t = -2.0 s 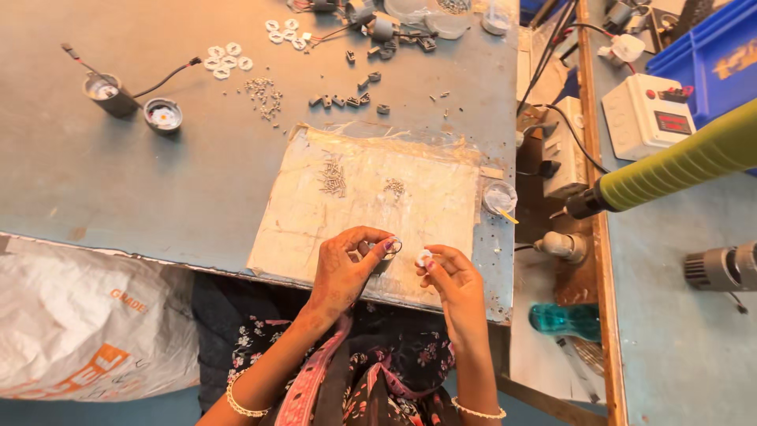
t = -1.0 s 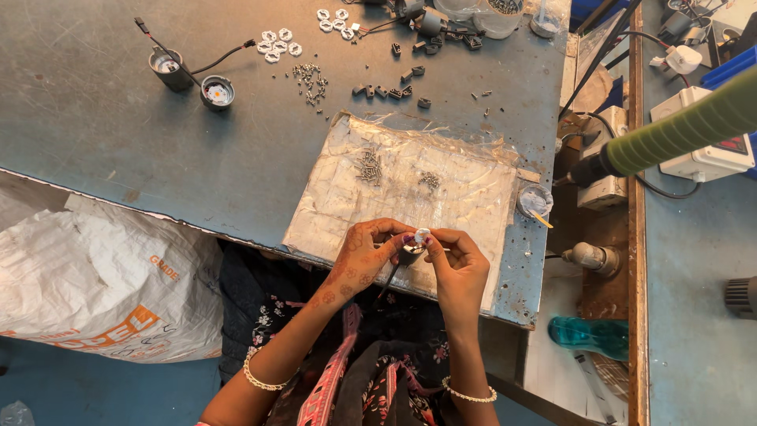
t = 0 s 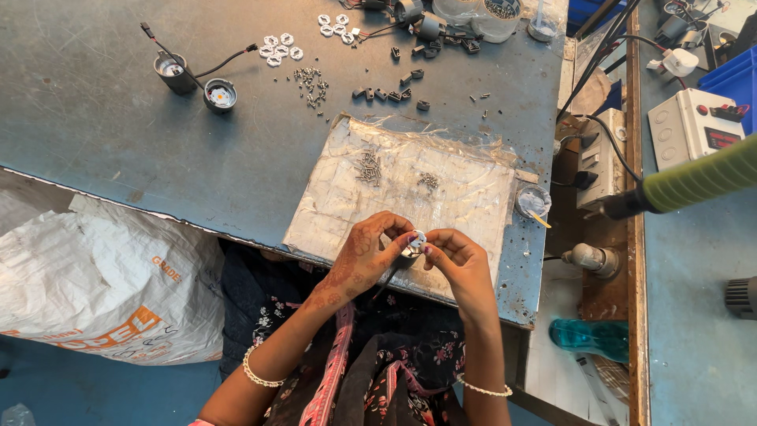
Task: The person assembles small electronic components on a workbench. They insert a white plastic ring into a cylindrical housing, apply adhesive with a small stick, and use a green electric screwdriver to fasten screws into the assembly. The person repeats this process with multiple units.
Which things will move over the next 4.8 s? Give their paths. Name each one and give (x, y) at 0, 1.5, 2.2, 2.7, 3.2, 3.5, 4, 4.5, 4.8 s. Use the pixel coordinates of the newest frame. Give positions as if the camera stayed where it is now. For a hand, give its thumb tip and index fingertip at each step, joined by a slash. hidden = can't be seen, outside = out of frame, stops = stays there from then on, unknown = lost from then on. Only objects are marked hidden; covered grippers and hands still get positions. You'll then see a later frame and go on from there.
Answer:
left hand: (415, 239)/(411, 233) (412, 258)/(409, 231) (404, 253)/(400, 228) (407, 247)/(404, 223) (412, 247)/(415, 234) (412, 247)/(414, 236) (410, 246)/(415, 236) (410, 247)/(413, 238) (412, 251)/(413, 239)
right hand: (426, 248)/(423, 241) (431, 266)/(427, 255) (395, 254)/(417, 233) (430, 256)/(423, 240) (424, 249)/(422, 243) stops

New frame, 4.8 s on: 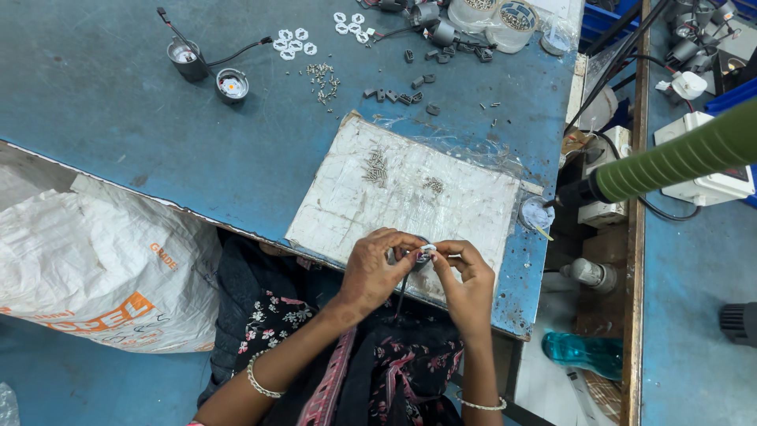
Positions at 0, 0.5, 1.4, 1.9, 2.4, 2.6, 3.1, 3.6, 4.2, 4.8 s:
thin yellow applicator stick: (541, 231) (541, 231) (541, 231) (541, 231) (541, 231) (544, 228) (548, 221) (550, 227) (542, 231) (442, 262)
right hand: (433, 256)/(435, 248) (431, 255)/(432, 248) (409, 272)/(423, 231) (431, 264)/(431, 245) (532, 246)/(545, 229) (549, 238)/(550, 229) (551, 226)/(552, 220) (562, 231)/(558, 228) (552, 238)/(550, 235) (453, 282)/(457, 275)

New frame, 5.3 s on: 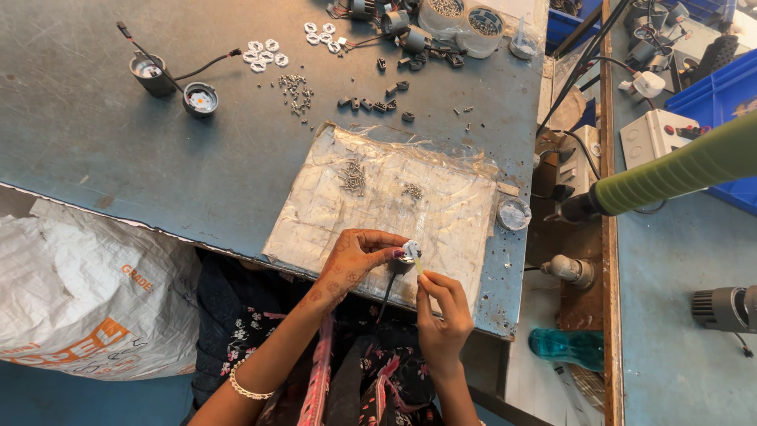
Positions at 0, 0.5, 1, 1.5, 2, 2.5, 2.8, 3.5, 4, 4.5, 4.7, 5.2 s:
thin yellow applicator stick: (418, 264) (421, 264) (426, 255) (427, 269) (418, 268) (507, 246) (528, 227) stops
left hand: (399, 252)/(405, 242) (399, 251)/(405, 242) (399, 250)/(406, 240) (400, 249)/(406, 241) (401, 249)/(406, 239) (401, 250)/(407, 242) (401, 252)/(405, 242) (402, 257)/(407, 247) (401, 261)/(407, 244) (398, 263)/(400, 251) (396, 265)/(398, 256) (393, 266)/(393, 259)
right hand: (421, 286)/(424, 277) (427, 286)/(428, 279) (440, 268)/(442, 263) (434, 279)/(437, 277) (424, 288)/(428, 282) (506, 252)/(509, 248) (538, 230)/(537, 227) (427, 261)/(426, 244) (423, 260)/(420, 246) (423, 257)/(423, 237) (422, 258)/(421, 239) (420, 263)/(416, 246)

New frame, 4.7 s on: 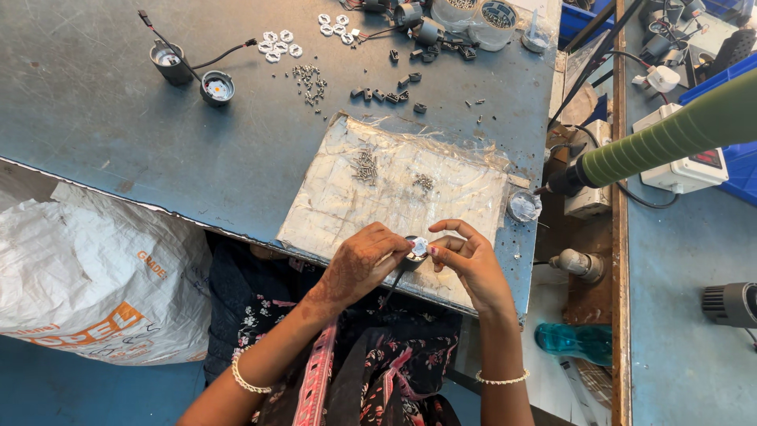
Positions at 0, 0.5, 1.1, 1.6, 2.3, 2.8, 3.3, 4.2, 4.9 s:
small white ring with LED chip: (419, 246) (416, 251) (416, 250) (418, 251) (419, 250) (417, 260) (415, 266) (410, 266) (409, 264)
left hand: (406, 256)/(408, 247) (403, 257)/(403, 250) (407, 258)/(405, 247) (409, 251)/(408, 245) (410, 255)/(407, 247) (402, 268)/(406, 255) (403, 273)/(402, 260) (398, 281)/(398, 266) (398, 284)/(397, 267)
right hand: (432, 250)/(431, 231) (430, 255)/(427, 237) (423, 260)/(428, 250) (427, 256)/(427, 251) (431, 257)/(427, 246) (427, 271)/(427, 261) (423, 277)/(426, 269) stops

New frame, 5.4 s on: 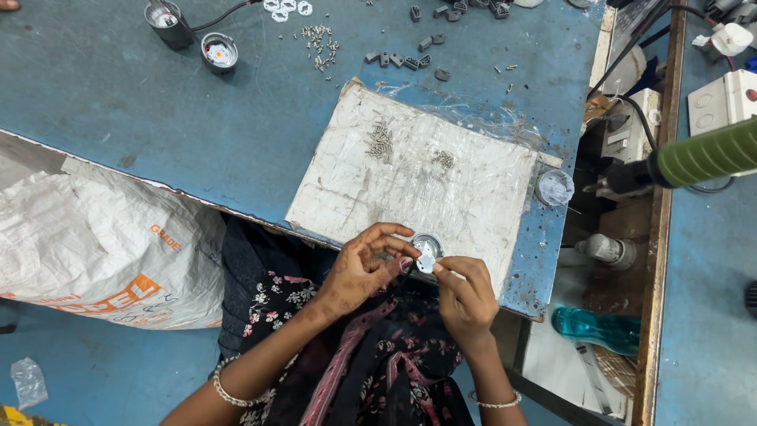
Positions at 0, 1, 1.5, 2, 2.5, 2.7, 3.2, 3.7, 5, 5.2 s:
dark cylindrical housing with cable: (425, 251) (423, 255) (423, 254) (420, 251) (436, 227) (436, 226) (433, 225) (434, 228) (434, 235) (434, 235)
small white ring with LED chip: (426, 260) (424, 254) (426, 254) (431, 245) (444, 235) stops
left hand: (408, 264)/(412, 236) (414, 256)/(413, 234) (418, 258)/(415, 238) (427, 273)/(421, 225) (432, 249)/(435, 226) (432, 244)/(432, 230) (431, 240)/(431, 228) (426, 237)/(430, 224) (426, 246)/(428, 236) (430, 241)/(431, 231)
right hand: (437, 268)/(438, 266) (440, 261)/(438, 247) (439, 258)/(436, 247) (446, 252)/(445, 240) (455, 242)/(454, 233) (454, 241)/(454, 232) (449, 238)/(449, 230) (452, 236)/(451, 227) (448, 248)/(451, 234) (447, 241)/(450, 232)

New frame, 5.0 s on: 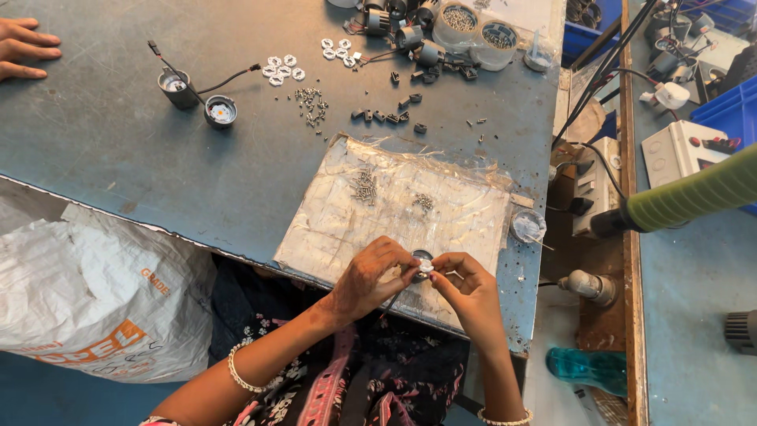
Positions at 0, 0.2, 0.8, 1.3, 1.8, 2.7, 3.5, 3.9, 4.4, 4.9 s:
dark cylindrical housing with cable: (420, 264) (420, 263) (422, 265) (422, 259) (422, 261) (422, 260) (417, 260) (420, 272) (418, 283) (419, 279)
small white ring with LED chip: (425, 266) (426, 263) (426, 258) (427, 256) (426, 257) (426, 256) (425, 258) (422, 271) stops
left hand: (413, 274)/(414, 264) (416, 269)/(417, 259) (420, 260)/(415, 256) (421, 259)/(418, 252) (420, 257)/(417, 253) (420, 255)/(415, 252) (424, 274)/(414, 241) (416, 293)/(409, 258) (412, 304)/(405, 277) (411, 306)/(418, 272)
right hand: (433, 276)/(436, 264) (433, 270)/(435, 261) (436, 261)/(433, 259) (435, 257)/(434, 257) (437, 259)/(433, 256) (435, 261)/(432, 258) (436, 262)/(434, 261) (433, 276)/(432, 273) (426, 286)/(427, 280) (427, 278)/(429, 278)

